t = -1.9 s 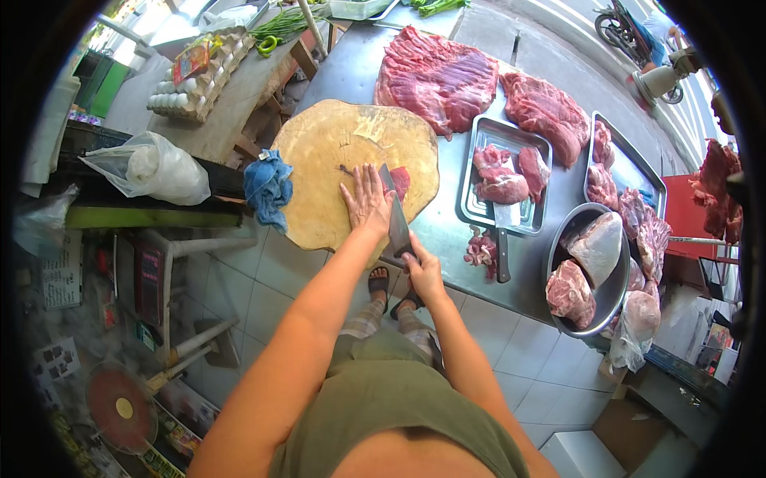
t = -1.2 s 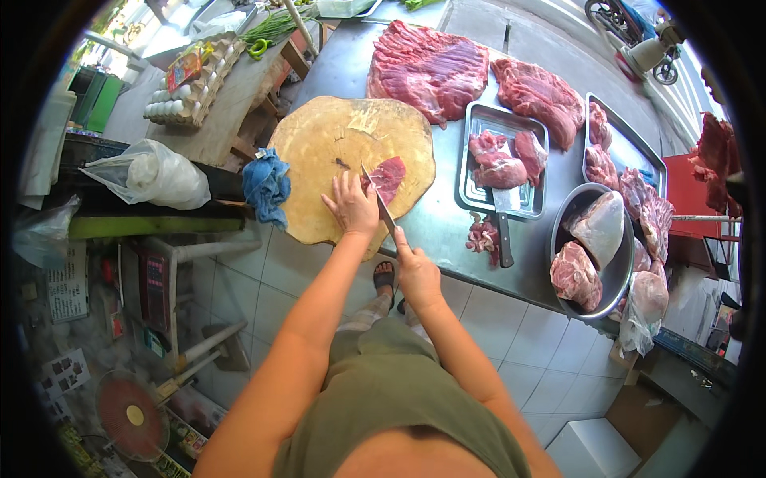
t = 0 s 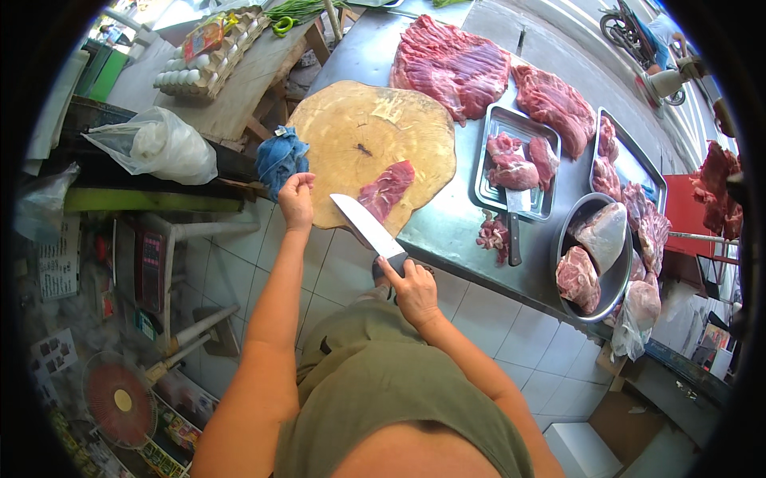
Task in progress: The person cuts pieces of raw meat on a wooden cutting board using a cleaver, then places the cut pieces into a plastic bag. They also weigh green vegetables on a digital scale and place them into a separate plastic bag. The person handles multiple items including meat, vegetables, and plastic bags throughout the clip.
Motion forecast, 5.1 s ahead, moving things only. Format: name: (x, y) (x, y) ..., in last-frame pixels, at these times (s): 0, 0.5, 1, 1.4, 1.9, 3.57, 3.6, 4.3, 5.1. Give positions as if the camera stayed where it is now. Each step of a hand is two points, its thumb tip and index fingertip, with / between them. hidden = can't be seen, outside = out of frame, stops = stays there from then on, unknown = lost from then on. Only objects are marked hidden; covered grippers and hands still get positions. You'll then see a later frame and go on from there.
large black-handled knife: (370, 232) (397, 224) (378, 194) (390, 206) (389, 215) (522, 264) (521, 266) (510, 261) (479, 250)
thin slice of red meat: (387, 190) (387, 192) (387, 176) (397, 180) (386, 177) (381, 166) (381, 167) (394, 169) (406, 180)
left hand: (303, 184)/(312, 177) (360, 196)/(359, 188) (373, 192)/(373, 190) (383, 211)/(380, 198) (364, 222)/(365, 218) (386, 178)/(389, 163) (385, 181)/(388, 167) (395, 174)/(388, 162) (393, 192)/(383, 166)
right hand: (402, 279)/(382, 258) (401, 278)/(410, 246) (386, 244)/(385, 213) (404, 257)/(403, 228) (412, 265)/(407, 236) (510, 306)/(525, 284) (510, 306)/(525, 285) (504, 308)/(518, 283) (474, 295)/(490, 268)

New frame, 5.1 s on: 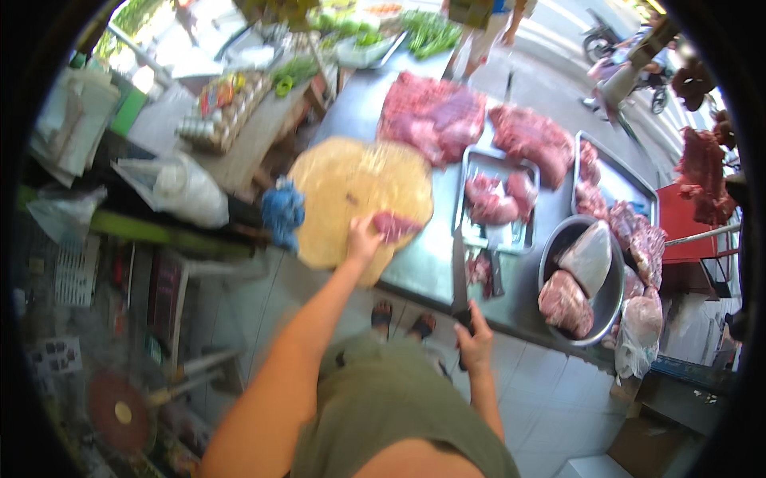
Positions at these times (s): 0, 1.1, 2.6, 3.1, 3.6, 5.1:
large black-handled knife: (460, 284) (429, 248) (400, 237) (396, 243) (392, 239) (390, 253)
thin slice of red meat: (395, 226) (395, 225) (413, 230) hidden hidden (394, 229)
left hand: (382, 237)/(372, 214) (383, 214)/(368, 196) (394, 224)/(373, 201) unknown
right hand: (457, 326)/(471, 300) (430, 282)/(439, 261) (405, 268)/(411, 246) (402, 273)/(409, 252) (399, 273)/(404, 252) (404, 294)/(404, 266)

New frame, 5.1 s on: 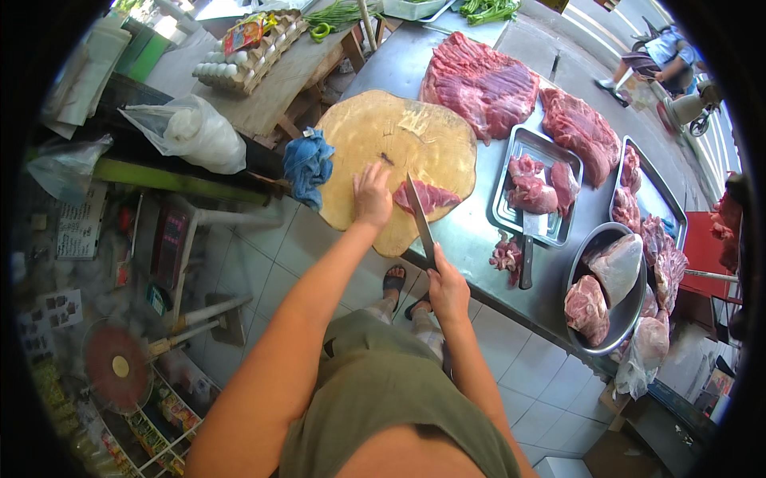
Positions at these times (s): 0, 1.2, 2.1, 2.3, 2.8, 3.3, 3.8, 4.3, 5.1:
large black-handled knife: (423, 225) (421, 223) (426, 215) (422, 197) (440, 214) (427, 183) (450, 226) (520, 276) (471, 224)
left hand: (388, 190)/(388, 171) (401, 200)/(403, 198) (414, 195)/(416, 193) (414, 196)/(416, 195) (422, 198)/(425, 193) (424, 206)/(423, 201) (409, 218)/(407, 211) (493, 140)/(492, 140) (420, 195)/(422, 182)
right hand: (431, 271)/(436, 241) (430, 271)/(433, 242) (434, 268)/(438, 240) (429, 249)/(429, 218) (442, 265)/(450, 238) (433, 237)/(437, 210) (449, 275)/(463, 247) (503, 317)/(523, 298) (468, 265)/(483, 239)

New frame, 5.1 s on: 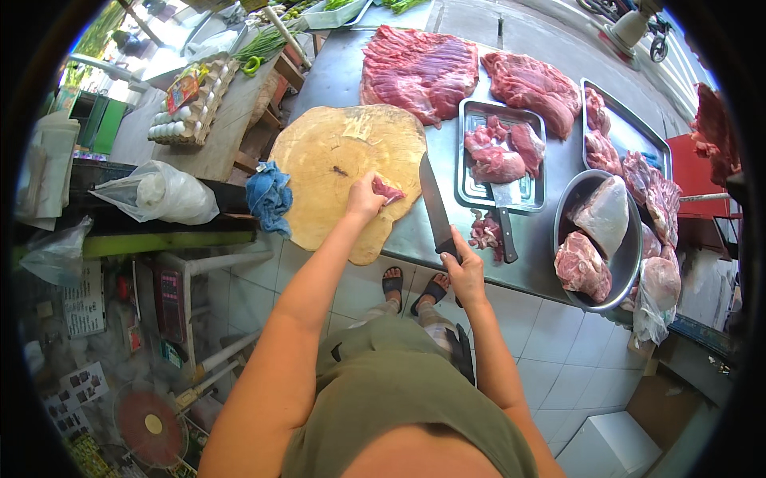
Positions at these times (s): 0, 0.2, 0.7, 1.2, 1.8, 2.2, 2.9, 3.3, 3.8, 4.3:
large black-handled knife: (437, 213) (427, 211) (427, 216) (413, 214) (393, 210) (387, 213) (484, 259) (514, 293) (507, 262) (496, 261)
left hand: (383, 196)/(382, 184) (379, 190)/(382, 170) (376, 197)/(387, 186) (381, 188)/(379, 181) (376, 195)/(376, 192) (376, 188)/(377, 185) (404, 163)/(408, 161) (497, 209)/(500, 212) (405, 186)/(407, 186) (366, 173)/(369, 171)
right hand: (444, 254)/(453, 224) (436, 255)/(444, 226) (434, 259)/(443, 230) (421, 253)/(430, 222) (414, 252)/(408, 225) (404, 248)/(394, 217) (480, 304)/(494, 280) (498, 330)/(517, 313) (493, 314)/(510, 295) (492, 308)/(505, 284)

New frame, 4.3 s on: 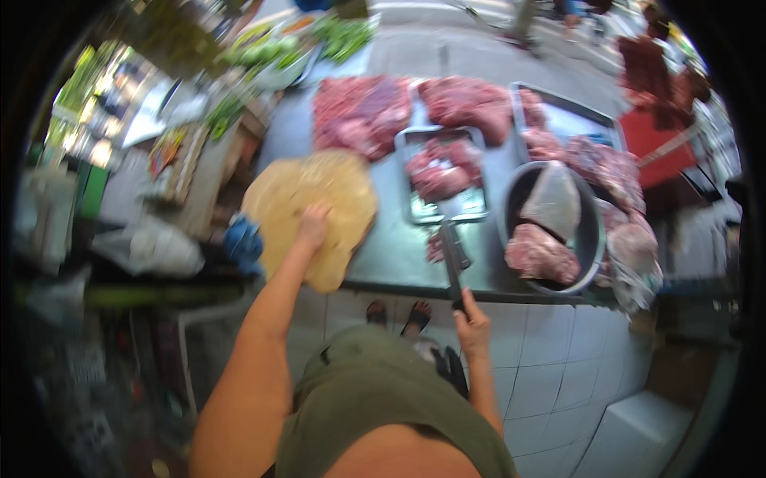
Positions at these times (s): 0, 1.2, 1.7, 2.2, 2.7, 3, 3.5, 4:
large black-handled knife: (452, 269) (395, 250) (399, 250) (388, 241) (363, 245) (359, 247) stops
thin slice of red meat: hidden (341, 213) (341, 230) (343, 224) (344, 224) (343, 222) hidden hidden
left hand: (325, 213)/(327, 211) (358, 218)/(351, 215) (337, 231)/(330, 229) (345, 225)/(341, 219) (359, 226)/(336, 201) stops
right hand: (458, 313)/(465, 288) (410, 293)/(414, 265) (409, 292)/(415, 265) (399, 285)/(404, 258) (371, 280)/(376, 257) (364, 285)/(372, 263) stops

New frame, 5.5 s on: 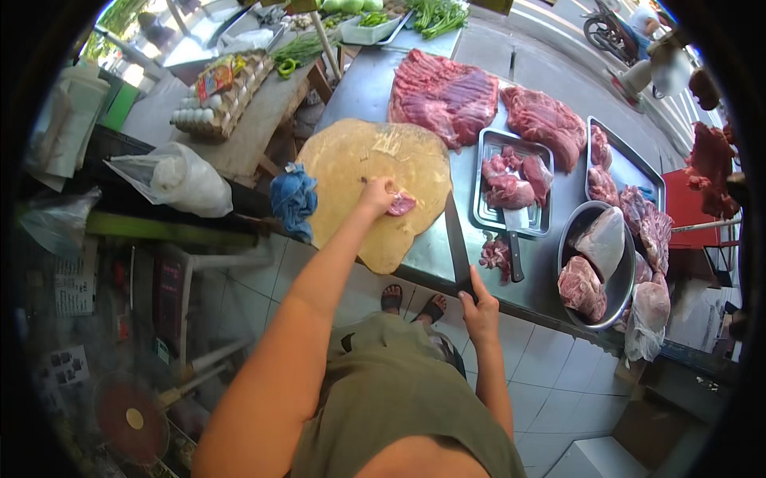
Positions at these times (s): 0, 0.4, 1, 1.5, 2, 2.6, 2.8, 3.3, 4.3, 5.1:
large black-handled knife: (458, 249) (412, 229) (400, 206) (460, 266) (511, 268) (518, 251) (530, 261) (533, 285) (521, 250) (444, 206)
thin slice of red meat: (401, 206) (403, 207) (402, 205) (446, 174) (489, 145) (507, 158) stops
thick oval chunk of pink meat: (511, 192) (511, 192) (511, 192) (511, 192) (511, 192) (511, 192) (511, 192) (511, 192) (468, 164) (404, 188)
left hand: (394, 194)/(389, 184) (393, 205)/(394, 199) (389, 207)/(391, 203) (411, 210)/(406, 201) (496, 147)/(488, 138) (462, 206)/(456, 204) (501, 197)/(502, 184) (509, 155)/(507, 132) (467, 178)/(459, 167) (407, 184)/(390, 167)
right hand: (464, 296)/(474, 267) (425, 276)/(426, 247) (409, 255)/(409, 226) (460, 312)/(474, 286) (505, 312)/(518, 289) (521, 294)/(530, 272) (527, 303)/(537, 282) (523, 322)/(536, 303) (520, 295)/(532, 269) (447, 246)/(457, 218)

